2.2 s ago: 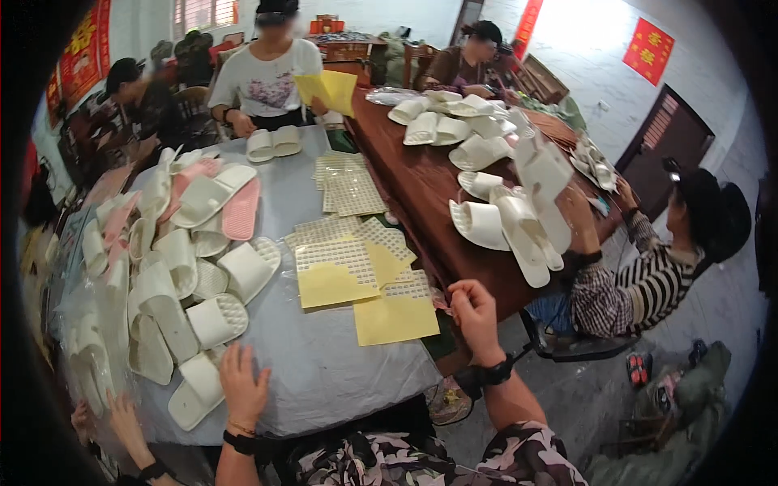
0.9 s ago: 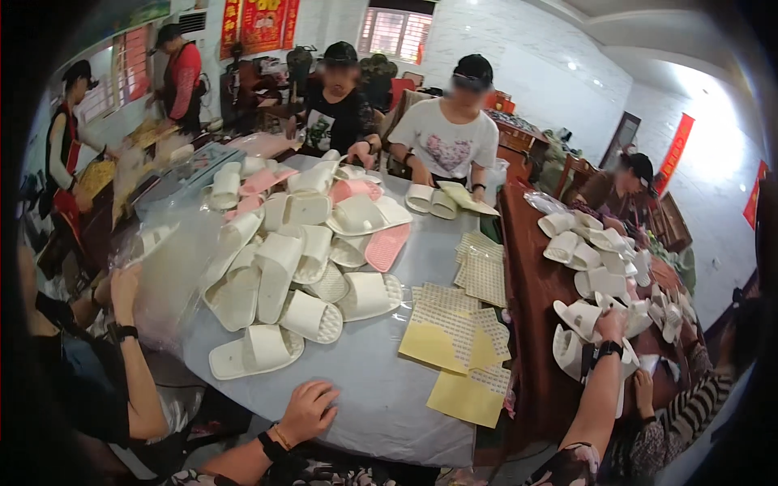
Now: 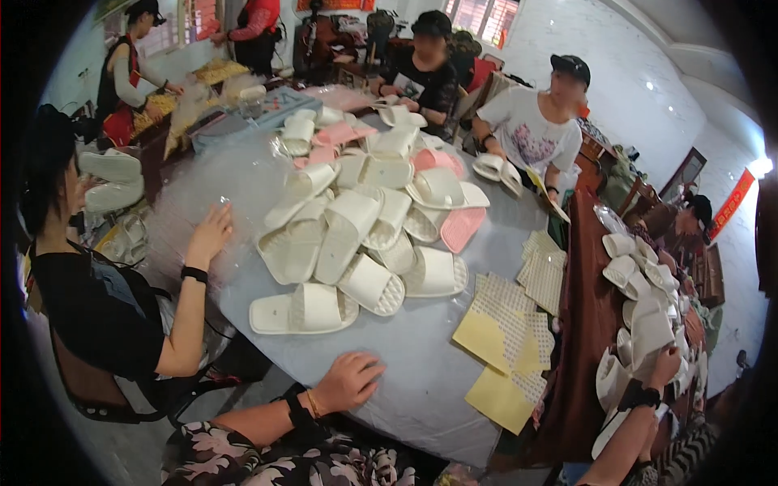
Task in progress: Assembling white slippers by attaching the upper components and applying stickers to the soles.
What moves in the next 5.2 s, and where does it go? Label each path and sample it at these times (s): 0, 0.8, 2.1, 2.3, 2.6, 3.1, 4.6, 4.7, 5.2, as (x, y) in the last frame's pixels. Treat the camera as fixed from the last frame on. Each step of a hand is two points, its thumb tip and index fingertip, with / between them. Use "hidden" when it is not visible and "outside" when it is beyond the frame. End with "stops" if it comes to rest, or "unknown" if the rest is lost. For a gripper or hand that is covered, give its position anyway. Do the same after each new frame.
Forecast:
white slipper with ridged strap: (644, 330) (400, 387) (390, 366) (385, 364) stops
white slipper with ridged strap: (661, 326) (447, 356) (437, 373) stops
left hand: (373, 385)/(381, 368) (360, 370)/(358, 347) (404, 389)/(421, 370) (418, 418)/(438, 402) (423, 421)/(439, 398) stops
right hand: (667, 348)/(668, 353) (437, 392)/(448, 376) (446, 406)/(462, 391) (478, 394)/(485, 385) (511, 369)/(514, 364) stops

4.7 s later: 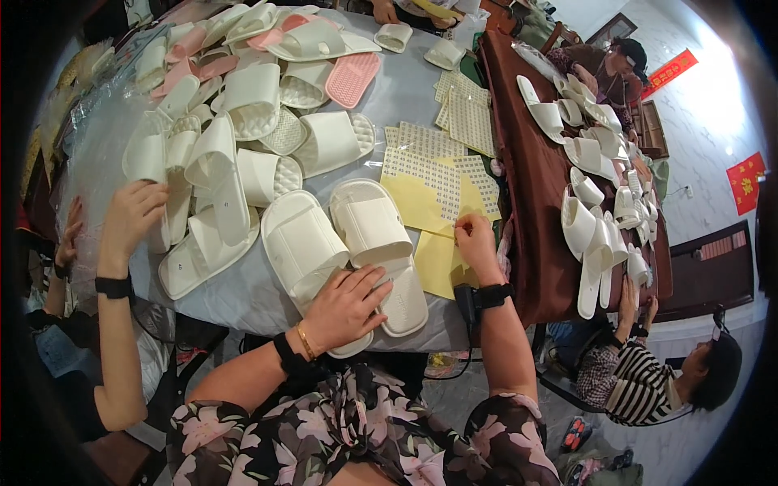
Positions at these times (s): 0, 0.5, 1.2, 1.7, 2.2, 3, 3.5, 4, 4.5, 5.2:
white slipper with ridged strap: (311, 266) (307, 268) (312, 267) (312, 268) (315, 265) (321, 265) (322, 266) (318, 266) (312, 268) (331, 250)
white slipper with ridged strap: (379, 254) (376, 254) (380, 255) (378, 255) (378, 255) (380, 255) (382, 255) (377, 255) (374, 256) (393, 269)
small size sticker: hidden hidden hidden hidden (461, 225) (396, 274) (394, 276) (390, 278) (385, 279) hidden
left hand: (384, 318)/(390, 285) (382, 318)/(388, 285) (384, 317)/(390, 284) (384, 318)/(388, 285) (383, 318)/(389, 285) (384, 316)/(384, 282) (384, 316)/(384, 282) (392, 316)/(392, 278) (347, 326)/(345, 293) (399, 305)/(368, 258)
right hand: (459, 229)/(460, 224) (457, 226)/(459, 222) (460, 230)/(462, 227) (462, 230)/(463, 226) (466, 238)/(465, 233) (400, 278)/(403, 275) (397, 275)/(402, 270) (412, 273)/(416, 264) (424, 267)/(422, 264) (424, 268)/(425, 263)

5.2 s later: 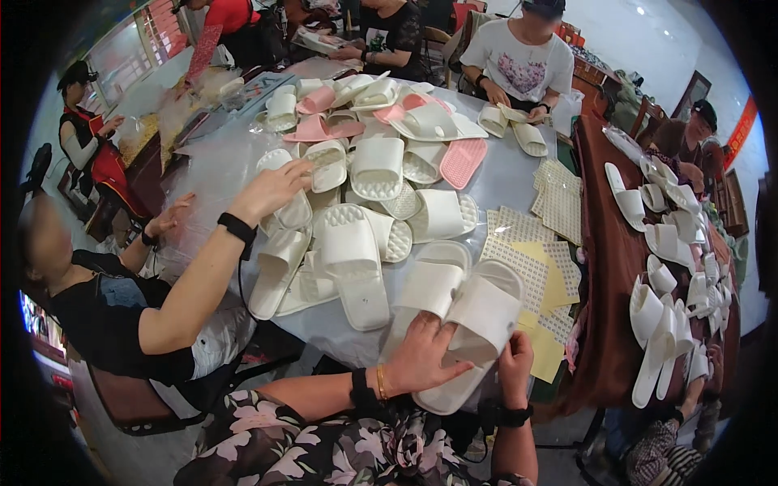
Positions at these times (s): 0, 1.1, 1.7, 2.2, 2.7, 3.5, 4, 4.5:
white slipper with ridged strap: (422, 307) (327, 150) stops
white slipper with ridged strap: (472, 334) (368, 150) stops
white slipper with bumpy insole: hidden hidden (655, 357) (666, 346) (672, 341) (688, 327) (422, 346) (408, 340)
white slipper with bumpy insole: hidden hidden (674, 354) (688, 333) (694, 322) (708, 290) (471, 293) (460, 311)
left hand: (469, 363)/(453, 318) (404, 335)/(408, 294) (349, 298)/(354, 282) (355, 287)/(364, 261) (378, 304)/(383, 283) (386, 336)/(396, 318) (389, 337)/(388, 304) (391, 342)/(371, 291)
right hand: (500, 340)/(501, 336) (507, 337)/(505, 336) (518, 317)/(539, 299) (683, 357)/(694, 353) (577, 188)/(578, 179) (648, 302)/(638, 290) (450, 341)/(459, 326) (483, 321)/(493, 310)

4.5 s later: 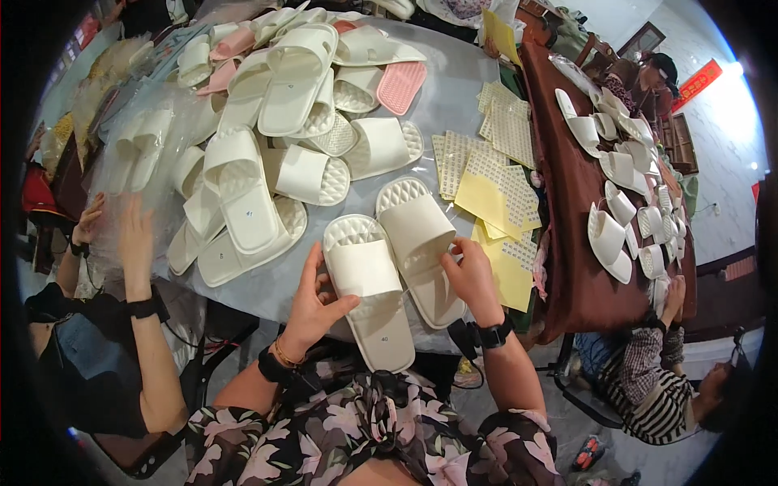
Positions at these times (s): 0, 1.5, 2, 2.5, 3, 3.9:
white slipper with bumpy insole: (371, 292) (403, 276) (422, 271) (415, 246) stops
white slipper with bumpy insole: (421, 249) (369, 199) (351, 230) (359, 255) (362, 248) (361, 243)
left hand: (353, 297)/(318, 243) (355, 284)/(324, 219) (312, 253)/(304, 223) (344, 298)/(327, 264) (400, 314)/(412, 286) (416, 318)/(426, 288)
right hand: (445, 256)/(453, 244) (421, 283)/(442, 252) (445, 272)/(451, 250) (438, 243)/(443, 228) (435, 257)/(442, 237) (510, 225)/(513, 221)

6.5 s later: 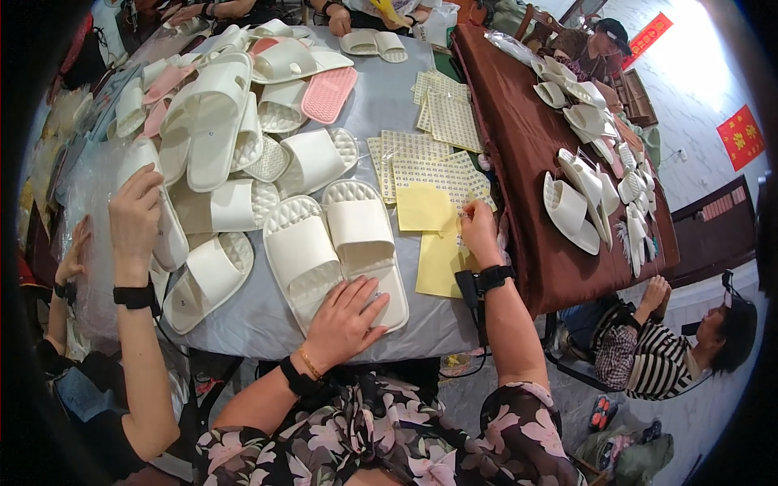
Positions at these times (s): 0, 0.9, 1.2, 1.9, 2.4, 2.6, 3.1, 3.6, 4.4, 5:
white slipper with bumpy insole: (366, 253) (366, 253) (365, 253) (364, 254) (365, 255) (363, 256) (366, 253) (368, 267) (336, 254) (172, 144)
white slipper with bumpy insole: (306, 267) (306, 268) (304, 268) (304, 269) (306, 270) (305, 271) (304, 272) (303, 280) (256, 270) (134, 144)
small size sticker: (466, 214) (381, 297) (376, 297) (378, 297) (379, 295) (379, 295) (380, 293) hidden hidden hidden
left hand: (383, 329)/(385, 297) (383, 328)/(372, 300) (382, 328)/(371, 302) (381, 327)/(377, 300) (381, 328)/(380, 298) (382, 329)/(380, 294) (365, 313)/(352, 280) (379, 298)/(340, 250) (349, 274)/(314, 236) (179, 139)/(168, 124)
right hand: (464, 216)/(465, 210) (393, 303)/(389, 300) (389, 303)/(385, 298) (387, 302)/(383, 294) (402, 298)/(397, 283) (410, 299)/(406, 285) (414, 299)/(408, 286) (415, 297)/(411, 286) (411, 298)/(407, 290) (448, 279)/(444, 269)

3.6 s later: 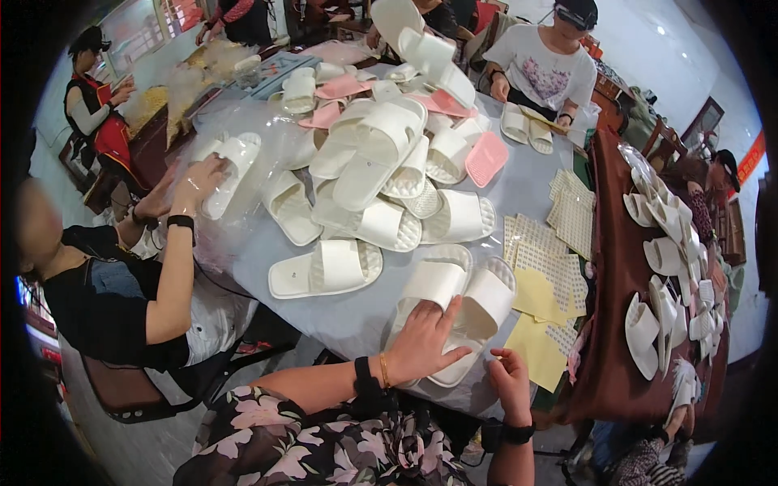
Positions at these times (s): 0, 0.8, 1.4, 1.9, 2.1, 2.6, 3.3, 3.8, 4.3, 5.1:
white slipper with bumpy insole: (474, 320) (460, 298) (350, 146) (394, 170) stops
white slipper with bumpy insole: (425, 306) (399, 280) (314, 127) (366, 135) stops
white slipper with bumpy insole: (663, 316) (663, 316) (663, 316) (659, 309) (657, 306) (691, 311) (428, 317) (404, 307) stops
white slipper with bumpy insole: hidden hidden (682, 320) (678, 326) (677, 325) (698, 322) (483, 325) (474, 324) stops
white slide slipper: hidden hidden hidden hidden hidden (666, 312) (666, 312) (666, 312) (666, 312) (651, 292)
yellow sticker sheet: (568, 289) (568, 289) (568, 289) (568, 289) (568, 289) (568, 289) (568, 289) (601, 285) (546, 296) (545, 298)
left hand: (468, 349)/(456, 297) (457, 319)/(441, 277) (348, 143)/(340, 126) (359, 169)/(354, 141) (374, 234)/(379, 203) (380, 306)/(390, 280) (413, 345)/(421, 312) (380, 314)/(367, 275) (509, 328)/(520, 295) (509, 337)/(512, 307)
right hand: (491, 363)/(491, 353) (487, 362)/(487, 355) (526, 357)/(526, 348) (659, 346)/(672, 339) (651, 342)/(662, 329) (682, 336)/(684, 338) (458, 361)/(468, 336) (612, 299)/(626, 295) (571, 309)/(593, 296) (666, 300)/(669, 290)

